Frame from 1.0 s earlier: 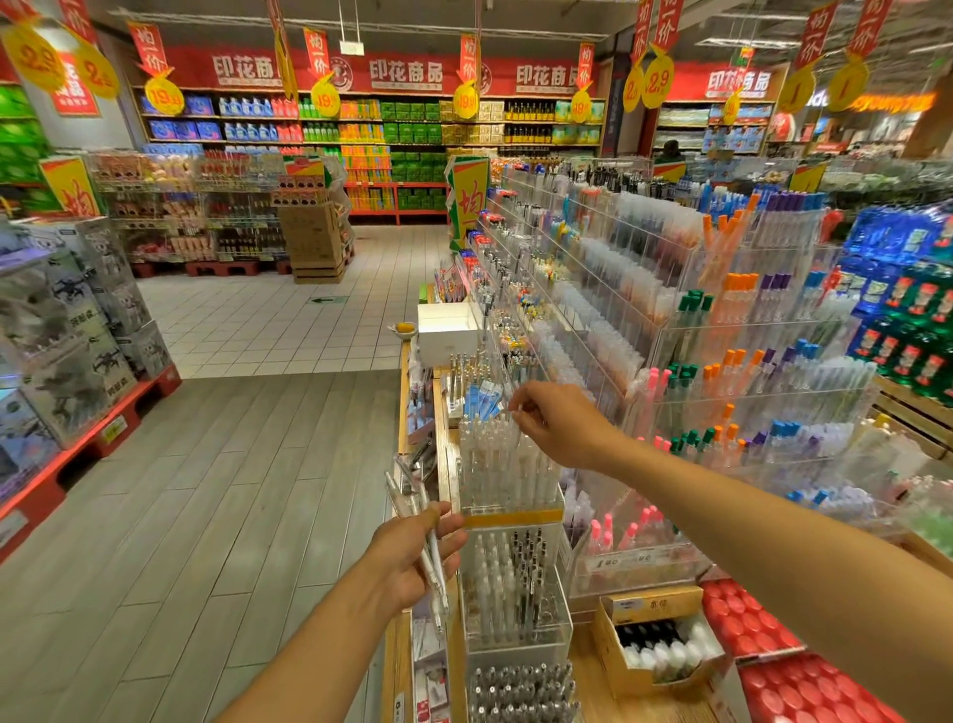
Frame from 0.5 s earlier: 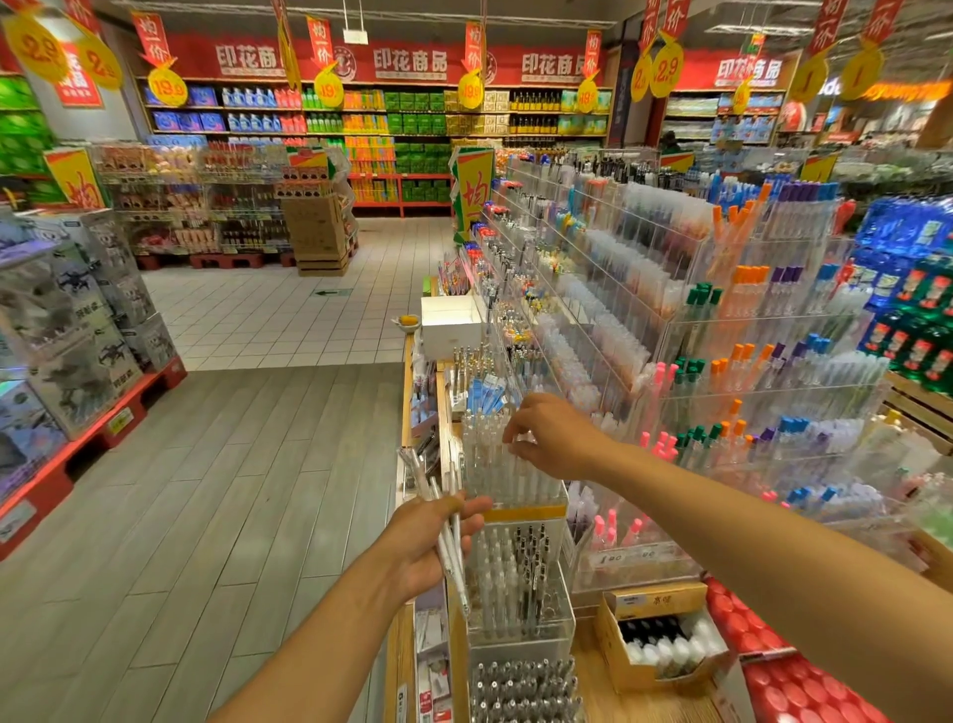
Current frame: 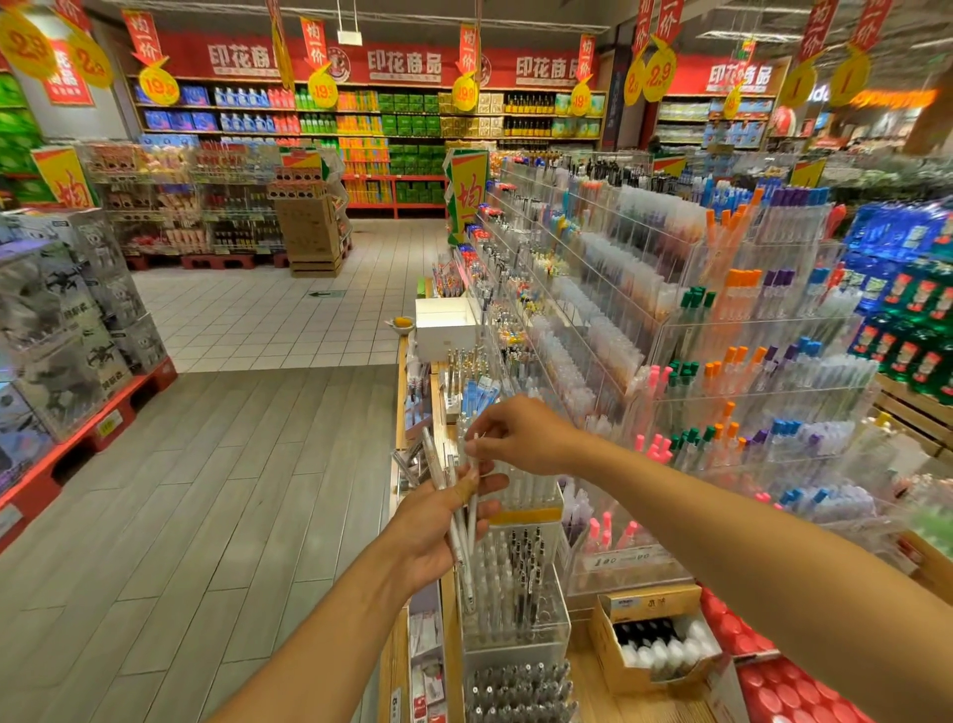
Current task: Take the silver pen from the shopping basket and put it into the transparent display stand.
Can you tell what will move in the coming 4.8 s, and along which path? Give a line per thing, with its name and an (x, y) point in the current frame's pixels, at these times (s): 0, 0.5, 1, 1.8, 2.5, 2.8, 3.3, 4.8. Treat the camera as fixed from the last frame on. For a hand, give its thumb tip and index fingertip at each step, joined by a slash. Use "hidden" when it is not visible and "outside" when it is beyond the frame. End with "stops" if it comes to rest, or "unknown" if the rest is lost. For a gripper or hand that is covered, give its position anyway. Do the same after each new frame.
bunch of silver-white pens: (450, 514) (426, 549) (425, 554) (425, 508) (415, 471) (426, 460) (436, 443) hidden
silver-white pen: (474, 499) (501, 443) (495, 463) hidden hidden hidden hidden hidden
silver-white pen: hidden hidden hidden (464, 483) (483, 451) hidden hidden hidden
left hand: (480, 472)/(498, 473) (452, 508)/(465, 528) (451, 524)/(456, 519) (445, 462)/(470, 469) (412, 451)/(413, 451) (426, 447)/(430, 448) (446, 453)/(446, 458) (471, 507)/(475, 506)
right hand: (466, 443)/(470, 442) (510, 392)/(507, 395) (491, 440)/(490, 439) (471, 420)/(481, 425) (482, 419)/(493, 421) (477, 441)/(484, 437) (511, 442)/(510, 420) (542, 495)/(532, 493)

